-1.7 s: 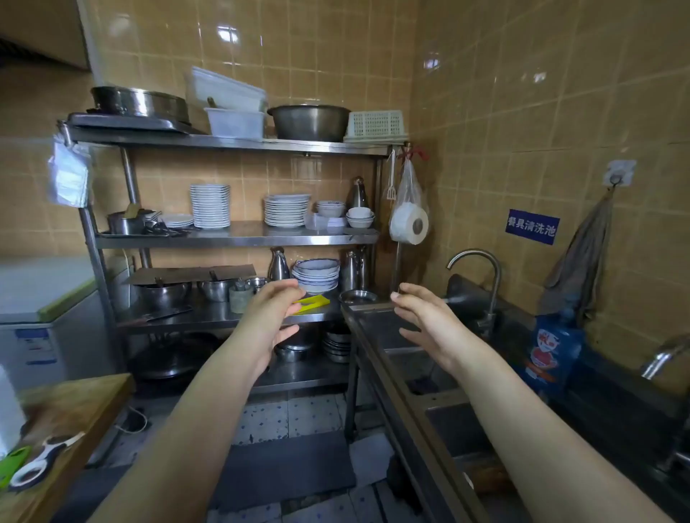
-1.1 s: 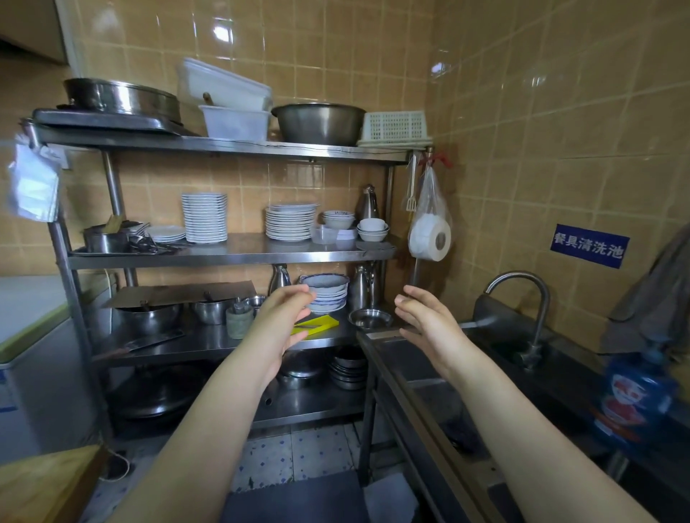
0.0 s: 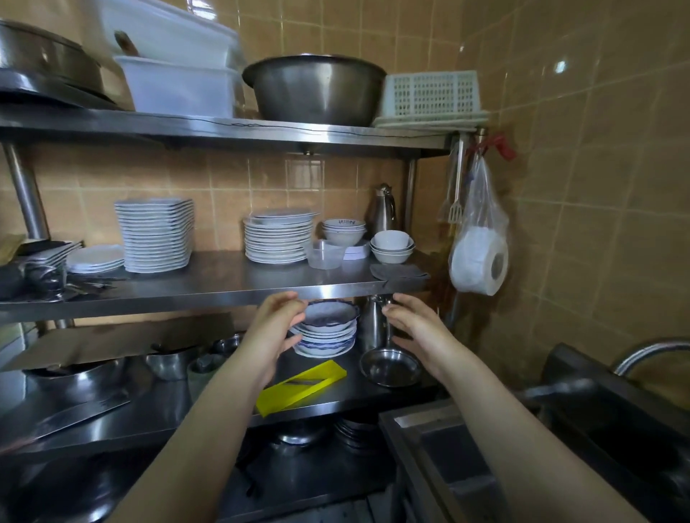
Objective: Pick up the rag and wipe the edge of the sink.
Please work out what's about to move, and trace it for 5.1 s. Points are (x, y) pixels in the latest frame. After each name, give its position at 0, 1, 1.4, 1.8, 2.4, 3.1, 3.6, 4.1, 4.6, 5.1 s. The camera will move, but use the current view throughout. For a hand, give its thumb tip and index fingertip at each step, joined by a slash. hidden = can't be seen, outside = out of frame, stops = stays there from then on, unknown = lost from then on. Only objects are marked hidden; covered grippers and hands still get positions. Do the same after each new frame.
gray rag: (398, 274) (398, 274) (398, 274) (397, 278) (400, 277) (412, 286) (421, 363) (421, 437) (415, 426) (414, 429)
left hand: (305, 300)/(301, 294) (325, 256)/(327, 255) (359, 254)/(360, 254) (372, 256)/(371, 256) (377, 257)/(375, 256) (388, 265)/(389, 260) (401, 330)/(407, 323) (398, 380)/(405, 376) (409, 401)/(416, 399) (409, 405)/(416, 404)
right hand: (382, 308)/(387, 295) (373, 260)/(385, 257) (395, 260)/(405, 258) (405, 268)/(421, 270) (404, 267)/(413, 269) (421, 270)/(434, 272) (429, 348)/(446, 357) (431, 431)/(460, 441) (424, 417)/(455, 417) (425, 425)/(433, 430)

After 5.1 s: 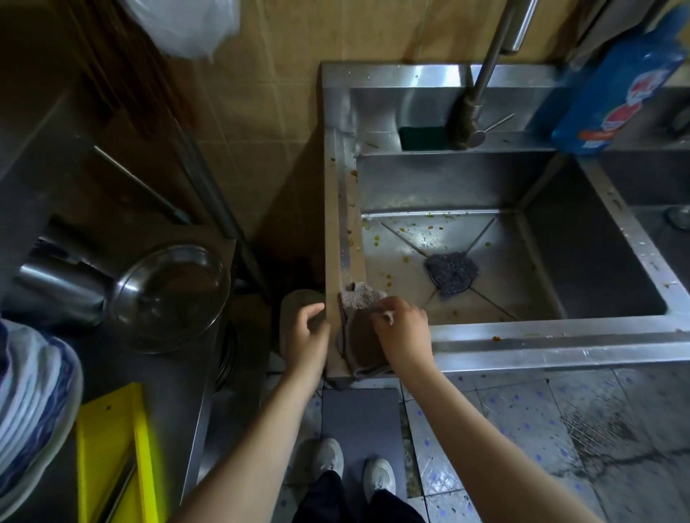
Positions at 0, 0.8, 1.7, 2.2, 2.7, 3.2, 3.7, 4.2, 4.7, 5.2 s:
gray rag: (361, 327) (343, 296) (341, 236) (342, 274) (342, 235) (341, 245) (342, 272) (343, 237) (349, 281) (356, 279)
left hand: (329, 317)/(324, 303) (320, 288)/(320, 280) (327, 294)/(323, 281) (326, 292)/(326, 283) (325, 294)/(323, 283) (326, 293)/(323, 282) (326, 292)/(323, 278) (328, 293)/(324, 279) (328, 290)/(328, 282) (324, 269)/(319, 261)
right hand: (379, 313)/(381, 303) (348, 282)/(362, 254) (335, 236)/(342, 219) (333, 279)/(341, 261) (335, 240)/(342, 221) (335, 249)/(342, 229) (336, 279)/(342, 257) (338, 241)/(346, 225) (345, 284)/(351, 266) (355, 272)/(359, 254)

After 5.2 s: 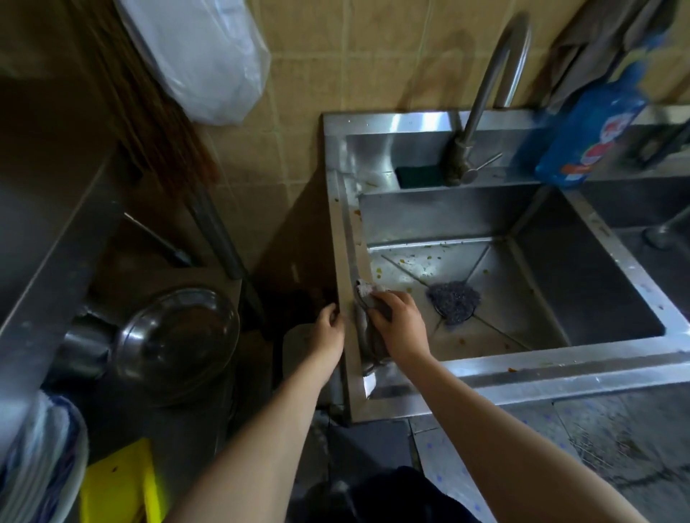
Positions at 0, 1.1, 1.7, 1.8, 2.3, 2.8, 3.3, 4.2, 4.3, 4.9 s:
gray rag: (372, 318) (344, 243) (342, 210) (343, 214) (344, 228) (347, 218) (343, 214) (341, 218) (340, 209) (351, 245)
left hand: (340, 310)/(333, 301) (334, 254)/(340, 256) (335, 254)/(334, 260) (335, 255)/(335, 260) (334, 256)/(336, 259) (334, 257)/(334, 260) (334, 257)/(334, 260) (333, 257)/(331, 257) (334, 258)/(333, 259) (337, 252)/(338, 259)
right hand: (371, 312)/(373, 293) (342, 247)/(342, 238) (339, 214)/(343, 202) (340, 218)/(345, 207) (341, 234)/(343, 221) (343, 225)/(346, 215) (340, 220)/(343, 206) (338, 225)/(337, 212) (337, 215)/(337, 201) (346, 254)/(348, 240)

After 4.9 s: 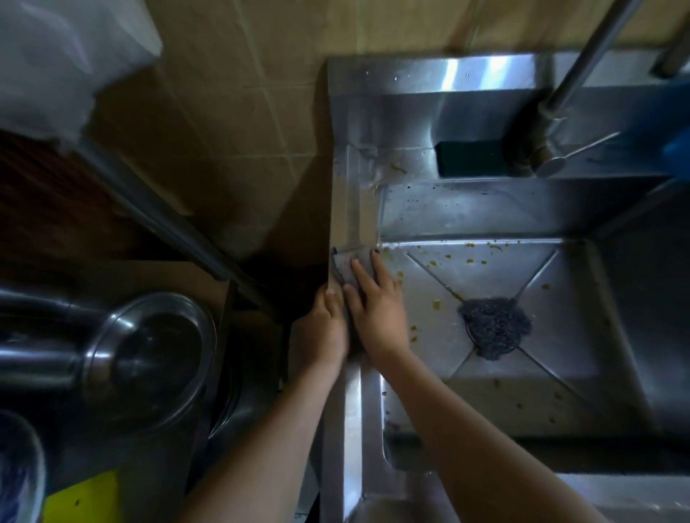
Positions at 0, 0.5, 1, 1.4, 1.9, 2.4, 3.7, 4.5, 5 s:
gray rag: (355, 269) (397, 300) (379, 202) (348, 175) (353, 160) (345, 171) (374, 160) (409, 159) (397, 159)
left hand: (331, 286)/(337, 285) (322, 286)/(328, 285) (328, 203)/(336, 207) (331, 199)/(331, 197) stops
right hand: (346, 283)/(352, 259) (401, 280)/(407, 263) (384, 186)/(389, 165) (345, 184)/(348, 173) (345, 163)/(355, 150) (340, 175)/(344, 173) (367, 166)/(377, 158) (402, 164)/(414, 146) (391, 166)/(401, 145)

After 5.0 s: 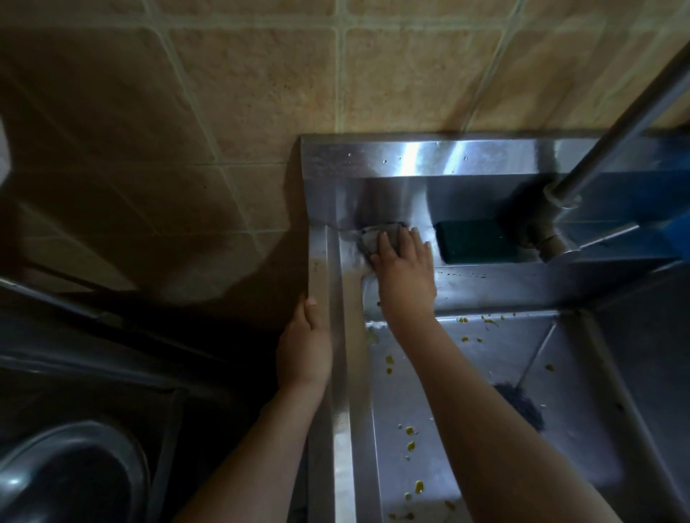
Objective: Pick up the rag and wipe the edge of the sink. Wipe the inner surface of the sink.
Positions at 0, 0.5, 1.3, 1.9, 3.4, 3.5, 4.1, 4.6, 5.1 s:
gray rag: (384, 242) (365, 242) (362, 254) (427, 340) hidden outside outside outside outside
left hand: (308, 296)/(305, 289) (308, 296)/(306, 289) (306, 297)/(302, 290) (310, 323)/(308, 313) unknown
right hand: (378, 251)/(388, 225) (359, 249)/(368, 233) (356, 284)/(362, 269) (443, 313)/(445, 289) unknown

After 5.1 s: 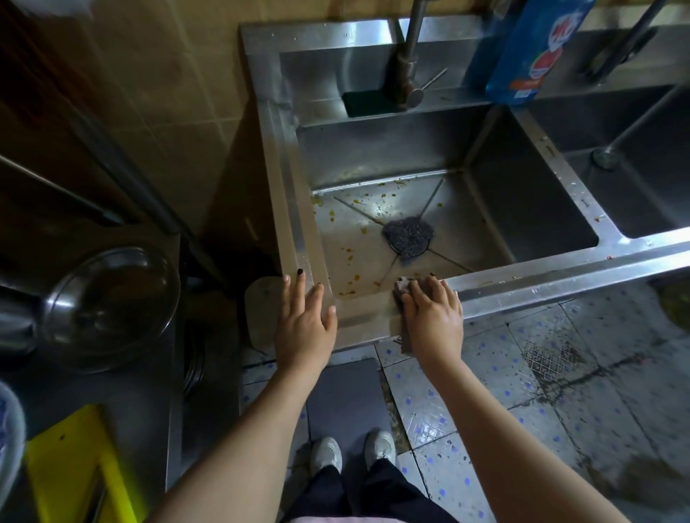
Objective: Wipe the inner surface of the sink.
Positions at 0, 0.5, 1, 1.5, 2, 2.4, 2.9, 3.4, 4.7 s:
gray rag: (409, 300) (364, 304) (413, 297) (397, 299) (397, 301) (380, 307) (442, 281) (469, 281) (554, 265)
left hand: (329, 302)/(317, 279) (328, 304)/(317, 280) (330, 301)/(317, 279) (324, 301)/(317, 279) (327, 302)/(317, 281) (330, 293)/(319, 280) (409, 271)/(401, 261) (447, 271)/(438, 273) (471, 272)/(457, 285)
right hand: (408, 295)/(415, 283) (361, 312)/(365, 314) (408, 293)/(413, 288) (396, 298)/(402, 283) (394, 299)/(402, 283) (375, 325)/(377, 305) (441, 294)/(441, 284) (474, 285)/(468, 287) (551, 264)/(559, 262)

